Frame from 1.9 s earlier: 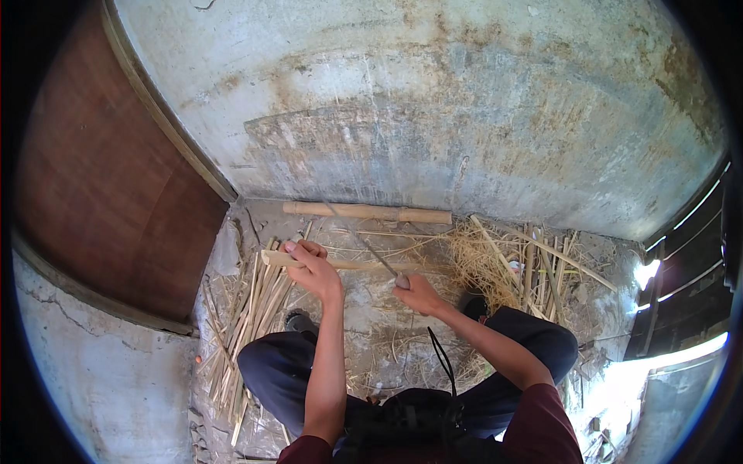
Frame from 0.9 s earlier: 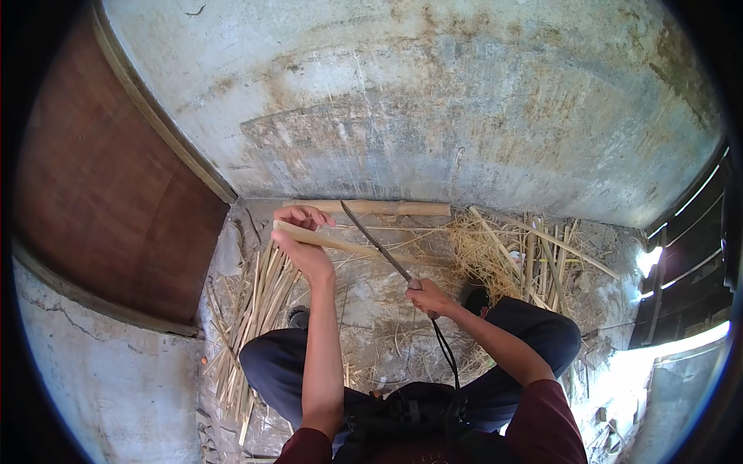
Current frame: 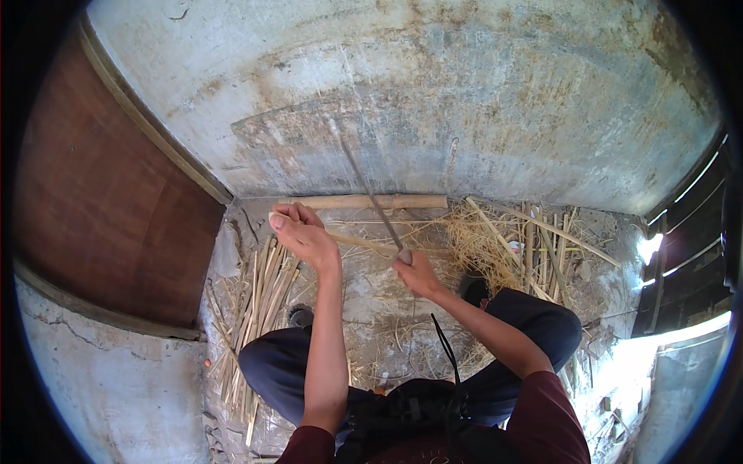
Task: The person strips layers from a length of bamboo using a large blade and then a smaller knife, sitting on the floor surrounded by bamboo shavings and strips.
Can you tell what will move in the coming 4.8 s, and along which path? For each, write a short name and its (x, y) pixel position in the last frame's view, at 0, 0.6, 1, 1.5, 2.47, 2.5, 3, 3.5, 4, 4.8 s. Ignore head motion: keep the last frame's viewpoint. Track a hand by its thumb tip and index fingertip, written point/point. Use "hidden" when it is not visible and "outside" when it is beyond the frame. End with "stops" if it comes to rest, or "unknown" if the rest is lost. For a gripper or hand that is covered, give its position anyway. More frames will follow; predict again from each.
long flat bamboo strip: (358, 242) (351, 244) (355, 243) (339, 256) (310, 301) (311, 302) (310, 303) (303, 312) (299, 311) (305, 309)
large machete: (371, 198) (379, 199) (396, 230) (398, 234) (506, 300) (506, 300) (522, 303) stops
left hand: (266, 218)/(294, 224) (262, 221)/(289, 226) (258, 225)/(288, 230) (226, 239)/(260, 238) (178, 300)/(215, 298) (177, 300)/(215, 298) (174, 311)/(212, 307) (170, 326)/(205, 322) (175, 324)/(209, 320) (172, 320)/(207, 317)
right hand: (394, 266)/(407, 273) (401, 262)/(409, 270) (405, 278)/(411, 286) (405, 262)/(408, 269) (512, 339)/(516, 334) (512, 340)/(516, 334) (498, 351)/(500, 343) (486, 356)/(502, 350) (484, 360)/(500, 359) (483, 358)/(492, 360)

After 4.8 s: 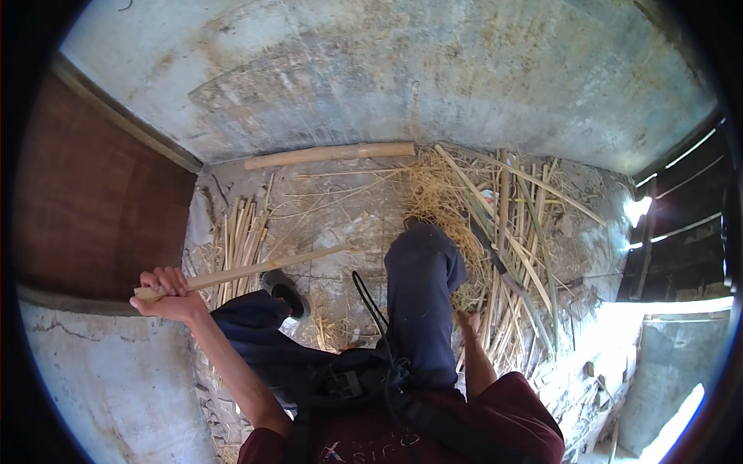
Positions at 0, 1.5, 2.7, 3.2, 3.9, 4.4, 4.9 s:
long flat bamboo strip: (246, 271) (254, 255) (232, 223) (241, 223) (274, 152) (232, 214) (240, 216)
small green-handled knife: hidden hidden (334, 147) (328, 126) (327, 119) (305, 159) (307, 159)
left hand: (126, 298)/(156, 290) (139, 328)/(148, 328) (150, 334)/(155, 330) (168, 373)/(166, 358) (240, 232)/(239, 218) (224, 224)/(241, 245) (253, 238)/(248, 249)
right hand: (455, 313)/(466, 315) (561, 262)/(561, 259) (302, 159)/(320, 152) (293, 131)/(312, 112) (288, 140)/(305, 116) (292, 165)/(301, 171) (298, 166)/(298, 164)

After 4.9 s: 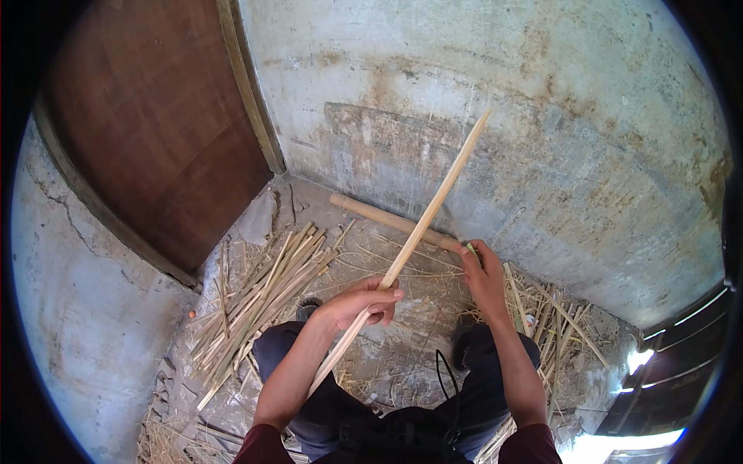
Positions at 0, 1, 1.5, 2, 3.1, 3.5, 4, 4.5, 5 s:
long flat bamboo strip: (397, 266) (398, 266) (396, 266) (393, 264) (397, 263) (393, 260) (402, 260) (402, 259) (410, 291)
small green-handled knife: (470, 248) (402, 286) (409, 273) (388, 287) (393, 291) (395, 283) (411, 271) (417, 270) (492, 223)
left hand: (404, 292)/(386, 297) (402, 309)/(390, 303) (387, 288)/(382, 304) (387, 291)/(381, 307) (384, 297)/(386, 299) (384, 292)/(380, 296) (386, 304)/(375, 308) (381, 314)/(368, 316) (378, 348)/(367, 348)
right hand: (463, 250)/(458, 247) (412, 294)/(414, 287) (412, 285)/(415, 275) (397, 301)/(400, 292) (398, 301)/(407, 299) (402, 289)/(410, 290) (415, 281)/(422, 282) (422, 279)/(432, 281) (484, 234)/(488, 238)

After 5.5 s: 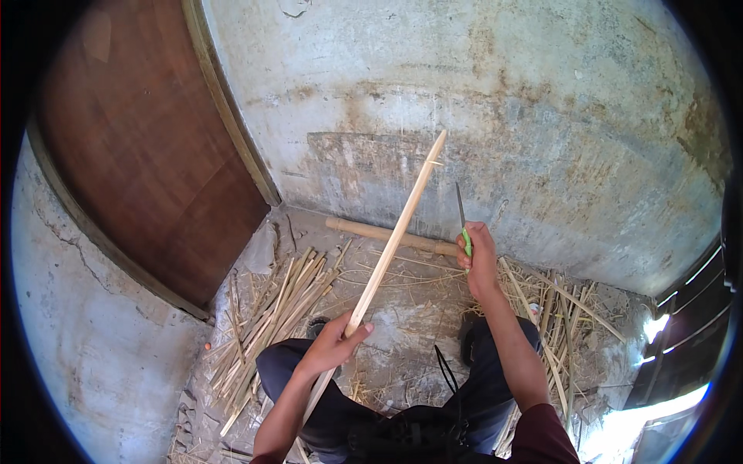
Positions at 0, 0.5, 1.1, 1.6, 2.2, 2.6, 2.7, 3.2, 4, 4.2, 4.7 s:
long flat bamboo strip: (377, 277) (387, 287) (383, 292) (385, 288) (384, 254) (384, 260) stops
small green-handled knife: (463, 223) (494, 208) (468, 218) (468, 213) (387, 279) (373, 290) (372, 291) (369, 292) (369, 290) (368, 294) (378, 283)
left hand: (372, 330)/(365, 333) (371, 337)/(358, 331) (366, 341)/(351, 337) (358, 336)/(366, 325) (376, 299)/(374, 291) (370, 296)/(377, 303) (368, 296)/(376, 306) (364, 297)/(364, 313) (363, 305)/(362, 314) (365, 308)/(364, 311) (364, 310)/(360, 318)
right hand: (469, 226)/(467, 229) (488, 214)/(493, 212) (479, 215)/(479, 218) (475, 220)/(474, 224) (397, 292)/(396, 282) (383, 303)/(383, 295) (381, 302)/(381, 295) (377, 303)/(380, 299) (379, 299)/(383, 297) (376, 304)/(380, 302) (387, 292)/(389, 290)

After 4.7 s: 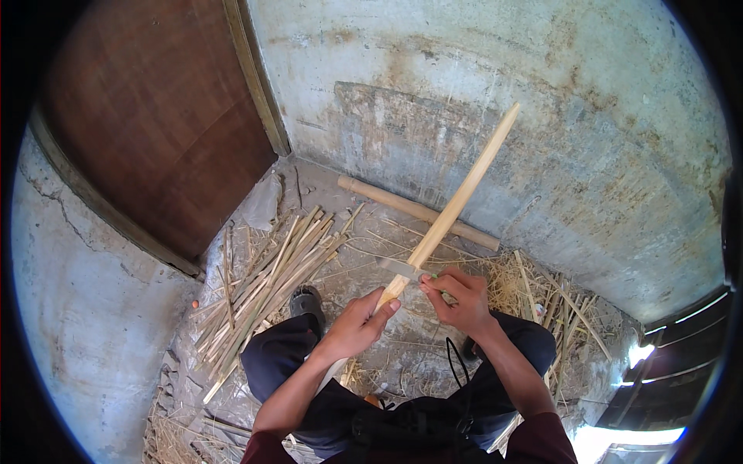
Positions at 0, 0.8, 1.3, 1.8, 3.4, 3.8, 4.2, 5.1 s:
long flat bamboo strip: (423, 252) (417, 264) (406, 273) (424, 265) (424, 261) (420, 260) (429, 267) (435, 294)
small green-handled knife: (418, 275) (474, 235) (515, 228) (435, 278) (460, 249) (458, 250) (453, 251) (567, 210)
left hand: (397, 305)/(389, 312) (391, 316)/(383, 324) (386, 328)/(378, 330) (399, 312)/(392, 318) (397, 310)/(390, 313) (391, 313)/(385, 314) (397, 318)/(388, 320) (394, 342)/(385, 343)
right hand: (425, 287)/(430, 286) (487, 244)/(492, 247) (524, 228)/(519, 229) (441, 291)/(444, 283) (468, 259)/(471, 259) (464, 259)/(468, 260) (458, 260)/(462, 259) (566, 217)/(563, 222)

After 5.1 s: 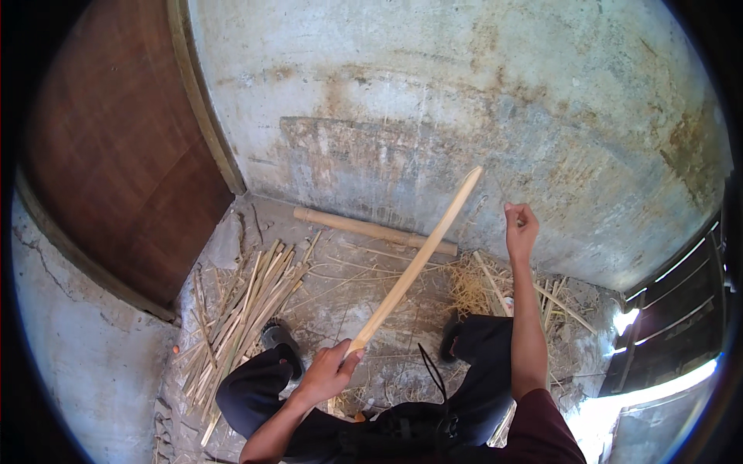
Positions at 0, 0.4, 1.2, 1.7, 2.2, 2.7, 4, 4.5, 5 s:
long flat bamboo strip: (391, 302) (369, 285) (378, 281) (377, 281) (374, 281) (383, 284) (380, 298) (368, 281) (390, 277)
small green-handled knife: (507, 202) (477, 222) (378, 308) (376, 304) (397, 276) (415, 257) (500, 195) (384, 279) (413, 263)
left hand: (361, 351)/(354, 354) (350, 335)/(350, 346) (364, 322)/(364, 331) (363, 323)/(359, 330) (358, 327)/(355, 337) (360, 337)/(356, 346) (351, 357)/(346, 361) (358, 335)/(352, 343) (370, 329)/(361, 336)
right hand: (507, 208)/(506, 214) (472, 225)/(471, 229) (387, 321)/(387, 314) (386, 315)/(387, 309) (406, 284)/(408, 282) (421, 269)/(423, 268) (500, 201)/(497, 203) (397, 286)/(398, 280) (419, 272)/(422, 268)

